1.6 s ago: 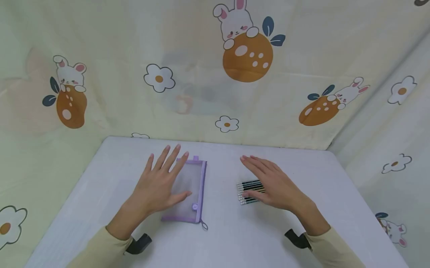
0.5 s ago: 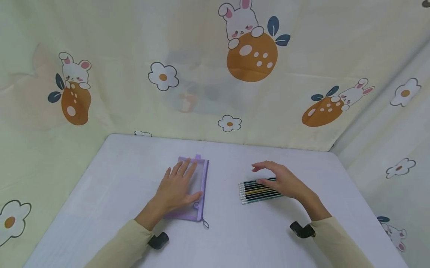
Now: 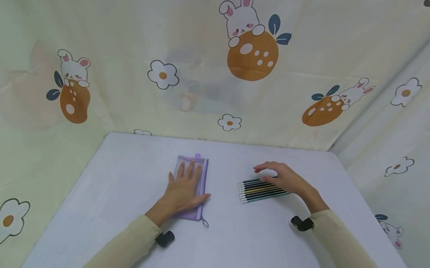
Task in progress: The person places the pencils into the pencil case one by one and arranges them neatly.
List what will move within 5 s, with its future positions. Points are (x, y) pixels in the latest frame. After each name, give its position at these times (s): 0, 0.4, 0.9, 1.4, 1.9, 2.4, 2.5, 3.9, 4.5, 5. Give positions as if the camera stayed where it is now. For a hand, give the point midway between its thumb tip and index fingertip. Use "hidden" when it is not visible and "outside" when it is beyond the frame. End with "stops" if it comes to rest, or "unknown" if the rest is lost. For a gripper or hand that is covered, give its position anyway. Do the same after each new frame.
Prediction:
purple mesh pencil case: (189, 188) (189, 188) (190, 187) (190, 187) (189, 186) (190, 185) (190, 185) (185, 176) stops
black pencil with white eraser: (257, 179) (257, 179) (257, 179) (256, 177) (256, 177) (259, 172) (257, 171) (243, 164) (237, 163) (231, 163)
left hand: (212, 178) (212, 178) (210, 176) (205, 173) (203, 172) (201, 171) (200, 171) (190, 168) stops
right hand: (264, 174) (265, 176) (266, 175) (264, 176) (265, 177) (266, 173) (266, 172) (249, 167) (242, 166) (236, 166)

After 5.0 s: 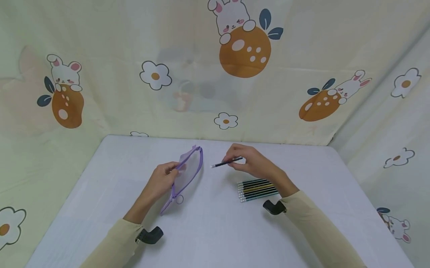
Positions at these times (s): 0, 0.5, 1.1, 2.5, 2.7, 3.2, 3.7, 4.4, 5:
black pencil with white eraser: (227, 162) (219, 164) (209, 163) (184, 179) (183, 179) (182, 177) hidden hidden hidden
right hand: (233, 164) (230, 163) (221, 160) (196, 173) (195, 173) (195, 172) (217, 170) (249, 172) (267, 174)

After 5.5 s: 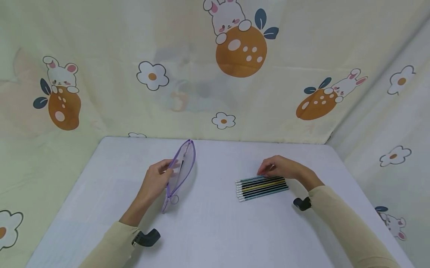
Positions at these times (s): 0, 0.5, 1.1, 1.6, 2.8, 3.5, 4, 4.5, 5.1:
teal pencil with white eraser: (259, 176) (259, 175) (258, 174) (257, 172) (234, 161) (220, 160) (211, 159) (199, 162) (191, 167)
right hand: (266, 174) (267, 173) (270, 172) (269, 168) (250, 154) (237, 150) (228, 149) (216, 149) (207, 153)

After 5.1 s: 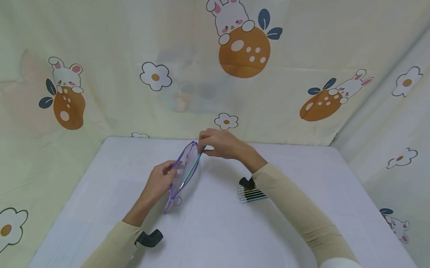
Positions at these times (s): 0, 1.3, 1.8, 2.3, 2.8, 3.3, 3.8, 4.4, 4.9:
teal pencil with white eraser: (193, 167) (184, 168) hidden hidden hidden hidden hidden hidden hidden
right hand: (209, 154) (208, 158) (228, 165) (245, 171) (261, 174) (271, 176) (272, 176) (276, 178) (277, 177)

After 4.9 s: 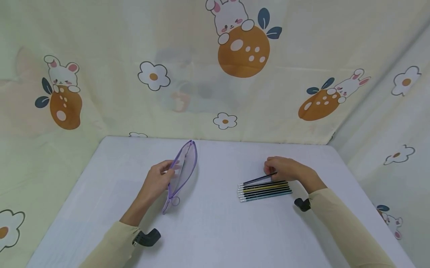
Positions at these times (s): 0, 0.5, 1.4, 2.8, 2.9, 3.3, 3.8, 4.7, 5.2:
dark navy pencil with white eraser: (259, 178) (258, 175) (246, 167) (222, 159) (220, 159) (212, 159) (202, 162) (192, 168) (189, 172)
right hand: (275, 176) (273, 172) (263, 164) (240, 153) (238, 152) (230, 152) (221, 151) (207, 158) (203, 160)

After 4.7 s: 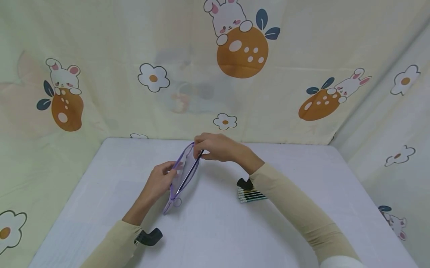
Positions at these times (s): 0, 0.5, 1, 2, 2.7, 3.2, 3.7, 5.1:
dark navy pencil with white eraser: (192, 169) (188, 172) (183, 172) hidden hidden hidden hidden hidden
right hand: (206, 158) (203, 160) (206, 161) (235, 169) (260, 173) (271, 178) (275, 179) (275, 170)

